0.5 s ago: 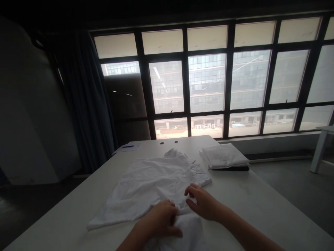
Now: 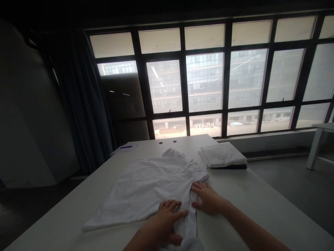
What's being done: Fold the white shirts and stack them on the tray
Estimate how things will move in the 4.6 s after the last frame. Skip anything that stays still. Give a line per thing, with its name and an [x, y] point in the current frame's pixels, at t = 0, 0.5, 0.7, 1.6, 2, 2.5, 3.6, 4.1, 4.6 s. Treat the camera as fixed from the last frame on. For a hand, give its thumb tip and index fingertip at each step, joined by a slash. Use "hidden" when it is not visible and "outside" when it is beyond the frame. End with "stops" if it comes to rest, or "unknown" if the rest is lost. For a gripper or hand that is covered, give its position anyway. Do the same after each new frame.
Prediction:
white long-sleeved shirt: [157, 187] [156, 190] [155, 191] [158, 205] [160, 206] [163, 214] [149, 201] [165, 197] [170, 198]
left hand: [182, 245]/[188, 213] [177, 221]/[178, 200] [170, 228]/[167, 197] [149, 193]/[145, 184] [150, 195]/[145, 185] [144, 225]/[136, 217] [171, 180]/[168, 172] [149, 184]/[146, 180] [167, 204]/[165, 204]
right hand: [195, 207]/[191, 190] [196, 194]/[195, 183] [201, 199]/[200, 188] [213, 180]/[214, 179] [190, 199]/[191, 186] [201, 221]/[195, 202] [166, 247]/[158, 233] [186, 186]/[190, 188] [169, 205]/[170, 194]

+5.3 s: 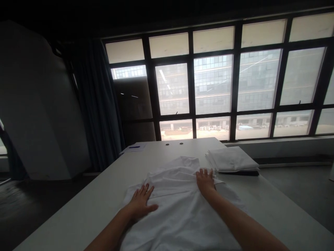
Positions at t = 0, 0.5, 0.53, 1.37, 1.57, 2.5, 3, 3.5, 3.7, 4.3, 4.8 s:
white long-sleeved shirt: [177, 202] [180, 193] [180, 191] [182, 186] [182, 183] [182, 185] [181, 183] [181, 182] [177, 184] [174, 185] [178, 188]
left hand: [156, 206]/[152, 186] [156, 188]/[153, 181] [156, 189]/[154, 183] [148, 206]/[149, 205] [140, 198]/[141, 198] [159, 221]/[160, 222] [153, 218]/[156, 202] [158, 226]/[161, 223] [150, 223]/[153, 221] unknown
right hand: [197, 178]/[195, 174] [171, 215]/[173, 197] [173, 212]/[174, 194] [167, 220]/[169, 215] [176, 189]/[177, 194] [163, 241]/[156, 213] [174, 197]/[174, 197] [177, 186]/[172, 200] [185, 179]/[180, 186] [183, 189]/[182, 183] [209, 221]/[189, 220]

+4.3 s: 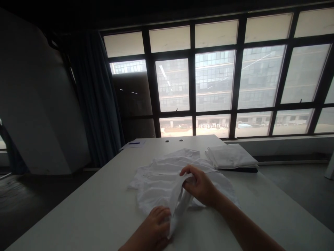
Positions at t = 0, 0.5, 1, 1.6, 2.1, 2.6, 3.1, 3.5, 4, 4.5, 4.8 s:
white long-sleeved shirt: [175, 180] [179, 183] [181, 185] [180, 188] [184, 195] [186, 199] [187, 204] [182, 202] [182, 209] [185, 214] [183, 212]
right hand: [184, 184]/[183, 178] [212, 216]/[191, 214] [179, 211]/[178, 196] [185, 217]/[183, 196] [179, 221]/[177, 201] [227, 208]/[226, 192] [228, 238]/[226, 224] [185, 194]/[185, 182] [214, 198]/[216, 186] [198, 208]/[196, 192] [193, 197]/[193, 185]

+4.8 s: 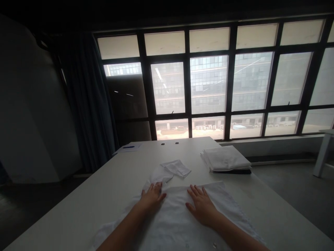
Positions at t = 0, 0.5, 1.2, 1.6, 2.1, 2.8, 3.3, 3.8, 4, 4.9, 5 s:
white long-sleeved shirt: [177, 220] [182, 221] [182, 220] [183, 218] [181, 217] [175, 203] [172, 202] [169, 204] [170, 202] [167, 193] [167, 193]
left hand: [166, 195]/[162, 183] [152, 186]/[145, 180] [183, 211]/[179, 193] [140, 214]/[140, 201] [152, 232]/[152, 211] [148, 194]/[148, 187] [172, 222]/[170, 202] [130, 233]/[131, 213] [131, 224]/[131, 207] [160, 232]/[150, 233] outside
right hand: [187, 203]/[187, 190] [210, 196]/[211, 184] [188, 205]/[188, 192] [235, 200]/[234, 187] [212, 221]/[210, 203] [200, 183]/[196, 177] [171, 219]/[170, 202] [214, 210]/[214, 194] [211, 204]/[211, 190] [203, 190]/[202, 189] [200, 192]/[200, 192]

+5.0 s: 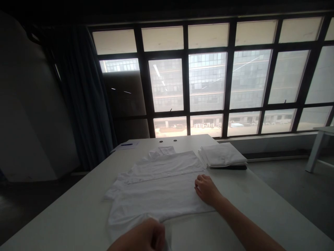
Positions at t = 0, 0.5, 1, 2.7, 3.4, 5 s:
white long-sleeved shirt: [164, 188] [164, 188] [166, 187] [161, 187] [161, 191] [160, 202]
left hand: outside/[156, 250] [164, 248]/[163, 247] [149, 197]/[147, 190] [119, 208]/[121, 201] [116, 209]/[118, 210] outside/[139, 250]
right hand: [197, 187]/[196, 187] [179, 207]/[180, 210] [175, 247]/[171, 218] [168, 171]/[173, 168] [148, 229]/[145, 227] [190, 174]/[194, 173]

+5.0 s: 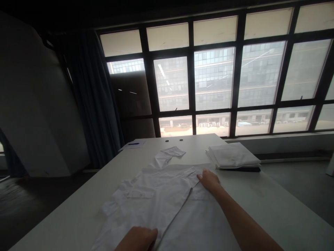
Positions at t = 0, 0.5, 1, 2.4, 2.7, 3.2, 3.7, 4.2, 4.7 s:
white long-sleeved shirt: [170, 204] [170, 205] [169, 206] [169, 206] [166, 205] [169, 210] [178, 216] [181, 216] [181, 217]
left hand: outside outside outside/[128, 245] [113, 217]/[112, 220] [153, 239]/[159, 211] outside/[159, 220] unknown
right hand: [199, 175]/[203, 174] [206, 171]/[207, 169] [206, 173]/[206, 172] outside [174, 203]/[175, 187] [196, 190]/[196, 178] [205, 205]/[207, 200] [183, 188]/[182, 188] [183, 190]/[182, 191]

